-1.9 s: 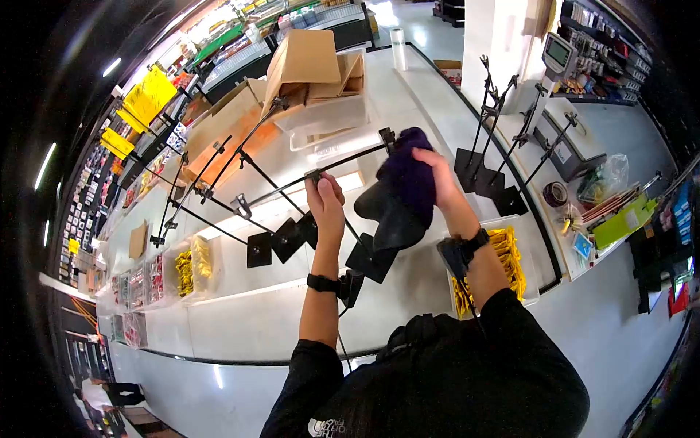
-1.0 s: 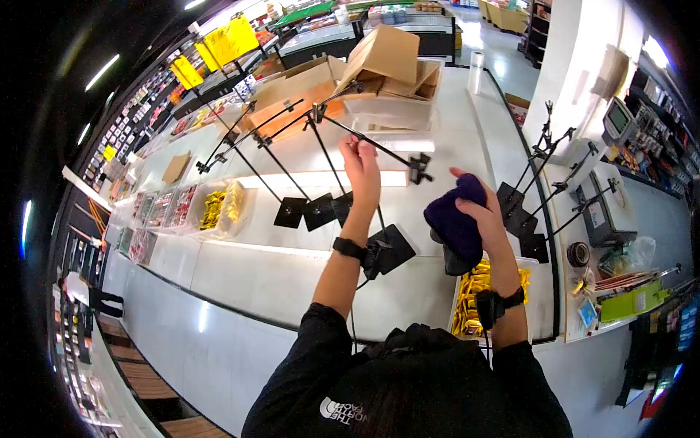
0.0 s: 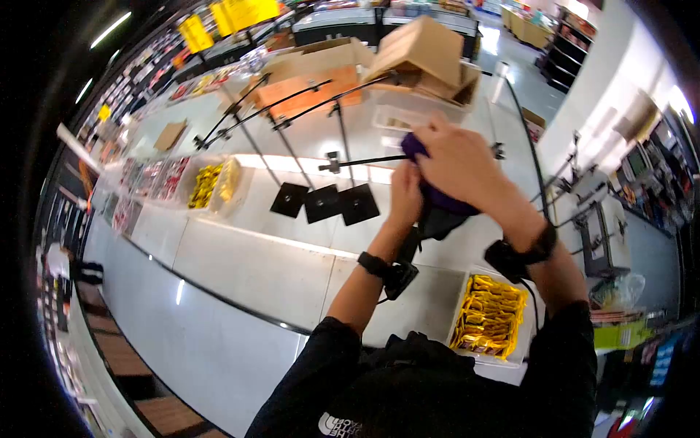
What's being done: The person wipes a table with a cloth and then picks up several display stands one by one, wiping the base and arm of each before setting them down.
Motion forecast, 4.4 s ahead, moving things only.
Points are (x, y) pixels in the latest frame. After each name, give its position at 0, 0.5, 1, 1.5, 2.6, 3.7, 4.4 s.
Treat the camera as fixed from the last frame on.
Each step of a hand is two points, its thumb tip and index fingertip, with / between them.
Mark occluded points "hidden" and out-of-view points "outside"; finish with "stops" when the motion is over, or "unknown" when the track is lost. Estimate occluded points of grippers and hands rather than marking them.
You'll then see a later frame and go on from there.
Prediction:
black T-shaped display stand: (416, 203) (401, 204) (412, 213) (408, 228) (428, 233) (441, 234) (427, 225)
purple and dark gray cloth: (437, 197) (437, 201) (477, 218) (512, 268) (488, 255) (499, 279) (570, 267)
left hand: (424, 160)/(428, 165) (407, 162)/(419, 165) (411, 175)/(422, 178) (394, 184)/(407, 187) (424, 179)/(435, 179) (456, 181)/(461, 187) (422, 167)/(433, 169)
right hand: (439, 151)/(433, 132) (425, 165)/(424, 155) (471, 187)/(471, 175) (578, 229)/(588, 210) (487, 243)/(513, 211) (531, 248)/(522, 230) (624, 262)/(622, 238)

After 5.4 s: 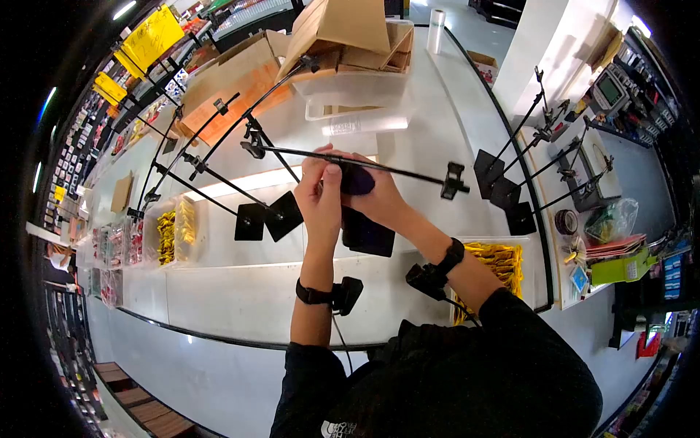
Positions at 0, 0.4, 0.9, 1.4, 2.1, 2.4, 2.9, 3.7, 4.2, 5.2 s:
black T-shaped display stand: (350, 192) (340, 186) (334, 175) (364, 184) (367, 178) (358, 178) (370, 167) (367, 185) (362, 177) (372, 143)
purple and dark gray cloth: (358, 192) (370, 235) (364, 239) (371, 234) (382, 245) (394, 243) (387, 210) (389, 216) (404, 240) hidden
left hand: (332, 157)/(342, 152) (318, 151)/(328, 149) (327, 156)/(335, 159) (329, 156)/(338, 151) (318, 147)/(325, 140) (310, 154)/(316, 141) (333, 157)/(345, 152) (346, 182)/(352, 175) (339, 137)/(335, 131) (374, 134)/(359, 121)
right hand: (337, 195)/(339, 169) (353, 213)/(357, 200) (365, 225)/(368, 213) (356, 211)/(361, 197) (394, 220)/(402, 198) (386, 229)/(385, 214) (365, 215)/(360, 210) (373, 225)/(363, 222) (404, 239)/(406, 222) (352, 211)/(354, 201)

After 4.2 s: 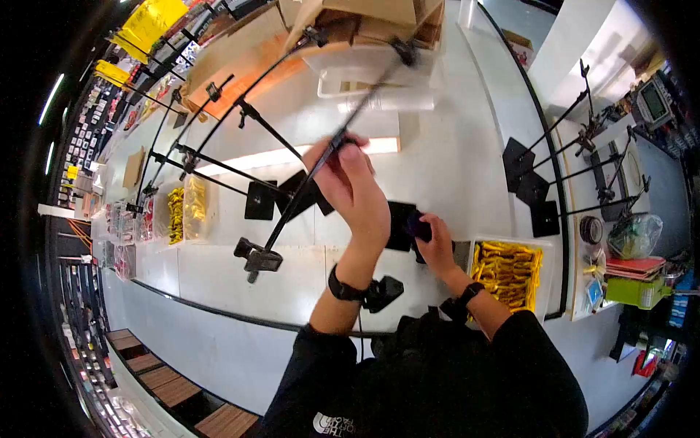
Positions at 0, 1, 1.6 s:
black T-shaped display stand: (366, 184) (382, 138) (381, 148)
purple and dark gray cloth: (419, 231) hidden (447, 226)
left hand: (339, 134)/(335, 123) (385, 127)/(368, 107) (355, 113)/(360, 100)
right hand: (419, 231)/(423, 213) (366, 194)/(368, 182) (423, 178)/(423, 155)

